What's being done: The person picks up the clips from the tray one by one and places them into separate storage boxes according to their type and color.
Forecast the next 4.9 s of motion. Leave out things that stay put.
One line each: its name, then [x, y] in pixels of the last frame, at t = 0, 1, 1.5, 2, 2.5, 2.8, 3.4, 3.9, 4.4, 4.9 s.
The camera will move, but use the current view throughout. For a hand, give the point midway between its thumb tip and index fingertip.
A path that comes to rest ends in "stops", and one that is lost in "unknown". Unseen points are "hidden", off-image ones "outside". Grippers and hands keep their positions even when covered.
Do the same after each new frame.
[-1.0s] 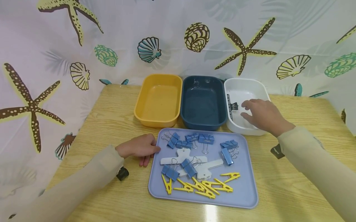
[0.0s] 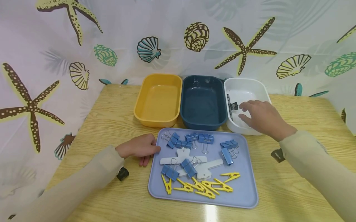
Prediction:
right hand: [239, 112] [237, 114] [237, 116] [236, 117] [234, 119] [232, 120] [229, 124] [224, 132] [218, 141] [215, 148]

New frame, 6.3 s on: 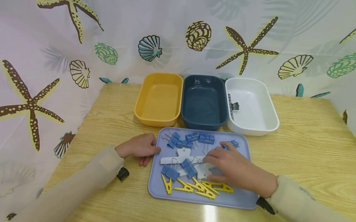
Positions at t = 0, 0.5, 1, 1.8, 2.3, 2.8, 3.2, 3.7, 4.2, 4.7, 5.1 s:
long white clip with black piano-key pattern: [202, 168] [202, 168] [202, 168] [204, 173] [204, 172] [205, 172] [207, 171] [209, 170] [210, 168] [210, 165] [212, 163]
right hand: [205, 168] [203, 171] [203, 172] [206, 165] [203, 168] [205, 168] [207, 168] [211, 166] [211, 163] [214, 162] [213, 158]

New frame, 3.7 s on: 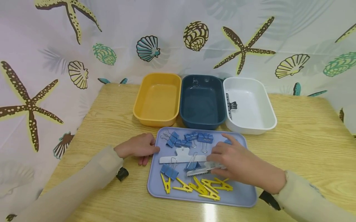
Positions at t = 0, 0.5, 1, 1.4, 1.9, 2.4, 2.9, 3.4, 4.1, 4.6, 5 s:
long white clip with black piano-key pattern: [207, 169] [208, 167] [209, 164] [210, 162] [211, 161] [212, 158] [214, 156] [218, 151] [225, 143] [228, 139] [230, 136]
right hand: [209, 165] [210, 162] [212, 160] [211, 157] [212, 156] [212, 154] [215, 153] [219, 149] [223, 138] [226, 134] [228, 130]

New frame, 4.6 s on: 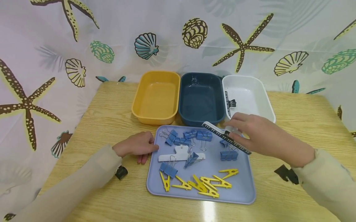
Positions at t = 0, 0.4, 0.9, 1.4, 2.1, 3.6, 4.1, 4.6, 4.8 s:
long white clip with black piano-key pattern: [227, 137] [229, 134] [233, 129] [236, 126] [239, 121] [245, 108] [246, 104] stops
right hand: [225, 132] [227, 128] [232, 124] [235, 121] [240, 115] [248, 101] [248, 98] stops

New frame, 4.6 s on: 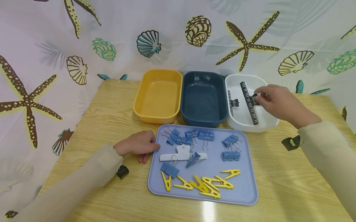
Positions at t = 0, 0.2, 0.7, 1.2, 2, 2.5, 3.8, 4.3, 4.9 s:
long white clip with black piano-key pattern: [250, 102] [250, 102] [250, 101] [247, 102] [245, 102] [245, 103] [243, 104] stops
right hand: [252, 98] [252, 97] [252, 97] [249, 99] stops

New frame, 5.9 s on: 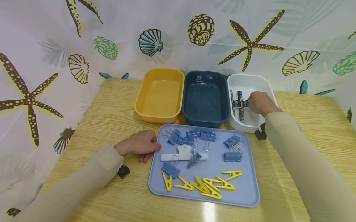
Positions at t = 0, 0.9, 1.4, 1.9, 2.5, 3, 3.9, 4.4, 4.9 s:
long white clip with black piano-key pattern: [241, 105] [258, 100] stops
right hand: [248, 102] [250, 100] [249, 99] [241, 100] [231, 103] [226, 107] [220, 112] [217, 115] [212, 119]

